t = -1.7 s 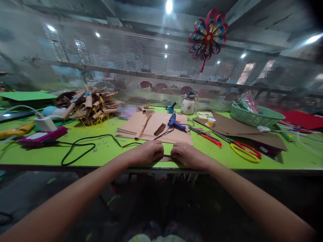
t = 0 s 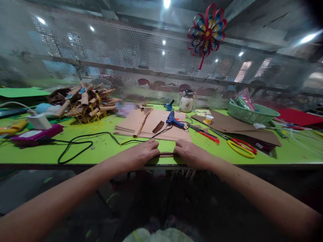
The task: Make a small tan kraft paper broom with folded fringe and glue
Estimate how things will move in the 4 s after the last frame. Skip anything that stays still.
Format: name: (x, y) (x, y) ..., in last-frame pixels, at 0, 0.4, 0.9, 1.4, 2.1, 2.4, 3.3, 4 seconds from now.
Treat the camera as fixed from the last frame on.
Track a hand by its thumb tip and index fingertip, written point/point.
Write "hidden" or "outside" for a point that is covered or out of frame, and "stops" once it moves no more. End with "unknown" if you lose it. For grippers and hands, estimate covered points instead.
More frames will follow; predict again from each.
left hand: (150, 155)/(159, 157) (150, 158)/(159, 159) (166, 152)/(160, 155) (173, 157)/(165, 155) (170, 156)/(165, 156) (170, 157)/(165, 158) (168, 159)/(167, 159) (170, 157)/(169, 158)
right hand: (179, 155)/(176, 156) (180, 157)/(177, 157) (183, 156)/(177, 156) (184, 158)/(180, 159) (174, 158)/(175, 155) stops

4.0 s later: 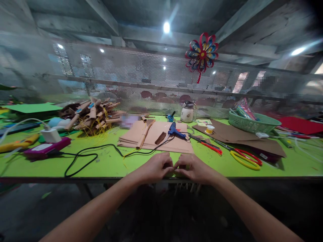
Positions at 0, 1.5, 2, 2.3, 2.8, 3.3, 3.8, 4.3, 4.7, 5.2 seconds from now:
left hand: (173, 169)/(172, 170) (166, 167)/(166, 172) (166, 169)/(165, 171) (165, 170)/(164, 173) (161, 172)/(162, 173) (161, 168)/(161, 171) (163, 167)/(160, 170) (163, 164)/(160, 169) (161, 168)/(160, 170) (160, 165)/(161, 168)
right hand: (177, 172)/(175, 172) (181, 170)/(179, 173) (180, 170)/(178, 172) (181, 170)/(181, 173) (181, 171)/(180, 173) (181, 169)/(181, 171) (181, 167)/(181, 168) stops

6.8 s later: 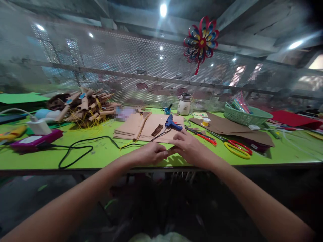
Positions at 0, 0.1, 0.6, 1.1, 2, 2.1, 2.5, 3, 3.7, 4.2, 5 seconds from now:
folded tan kraft paper strip: (170, 151) (170, 154) (168, 157) (167, 158) (167, 158) (166, 158) (166, 158) (166, 158) (168, 155) stops
left hand: (171, 154)/(162, 161) (170, 157)/(162, 162) (167, 157)/(167, 157) (166, 157)/(164, 160) (159, 159)/(158, 160) (158, 158)/(155, 160) (153, 157)/(153, 160) (151, 157)/(151, 159) (147, 147)/(150, 151) (160, 153)/(159, 156) (155, 157)/(160, 157)
right hand: (174, 149)/(171, 148) (173, 153)/(172, 155) (172, 157)/(171, 159) (171, 158)/(173, 161) (176, 159)/(176, 160) (177, 160)/(177, 160) (178, 159)/(178, 161) (181, 161)/(179, 163) (183, 159)/(182, 161) stops

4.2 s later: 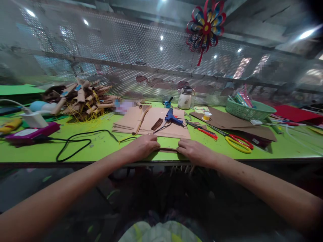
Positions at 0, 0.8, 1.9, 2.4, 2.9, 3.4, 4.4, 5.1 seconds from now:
left hand: (159, 147)/(158, 150) (154, 151)/(159, 151) (157, 156)/(156, 158) (166, 151)/(163, 154) (162, 150)/(164, 153) (157, 154)/(159, 157) (157, 154)/(159, 157) (162, 148)/(155, 154)
right hand: (182, 153)/(180, 154) (181, 155)/(181, 155) (168, 150)/(172, 150) (169, 153)/(171, 153) (168, 151)/(168, 152) (170, 154)/(169, 156) (175, 154)/(175, 156) (177, 151)/(177, 153)

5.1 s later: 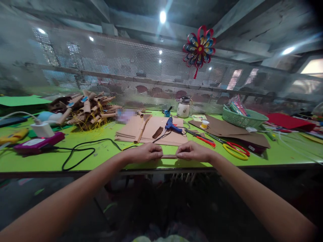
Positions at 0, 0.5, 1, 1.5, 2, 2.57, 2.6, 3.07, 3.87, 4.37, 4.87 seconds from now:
folded tan kraft paper strip: (170, 156) (169, 156) (173, 156) (174, 155) (172, 149) (171, 161) (172, 160) (171, 159) (170, 162) (172, 162) (172, 161)
left hand: (164, 155)/(157, 161) (160, 157)/(160, 158) (170, 160)/(167, 164) (170, 159)/(169, 161) (175, 148)/(171, 158) (170, 162)/(163, 164) (170, 162)/(164, 164) (169, 160)/(166, 163) (166, 161)/(163, 164) (161, 161)/(162, 164) (165, 160)/(163, 163)
right hand: (179, 157)/(178, 160) (177, 156)/(178, 159) (180, 152)/(180, 154) (180, 150)/(182, 154) (177, 156)/(178, 163) (176, 157)/(173, 159) (176, 158)/(173, 160) (173, 161)/(171, 162) (173, 162)/(175, 165) (179, 163)/(180, 165) (180, 163)/(181, 164)

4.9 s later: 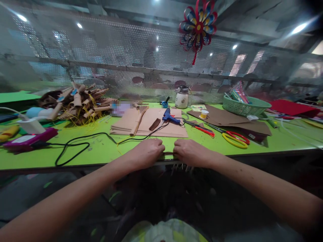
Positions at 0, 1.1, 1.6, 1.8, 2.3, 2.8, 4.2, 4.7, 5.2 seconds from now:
folded tan kraft paper strip: (169, 153) (169, 153) (168, 153) (169, 154) (171, 153) (166, 155) (166, 154) (167, 149) (173, 141)
left hand: (161, 153)/(159, 155) (155, 153)/(156, 156) (153, 154)/(156, 157) (154, 154)/(156, 158) (157, 159)/(159, 159) (158, 162)/(159, 161) (151, 159)/(154, 160) (157, 147)/(157, 151) (171, 143)/(171, 145)
right hand: (176, 154)/(178, 156) (182, 154)/(181, 156) (184, 155)/(182, 157) (184, 155)/(182, 157) (185, 156)/(185, 156) (169, 161)/(166, 157) (181, 167)/(177, 155) (178, 153)/(175, 148) (178, 140)/(176, 136)

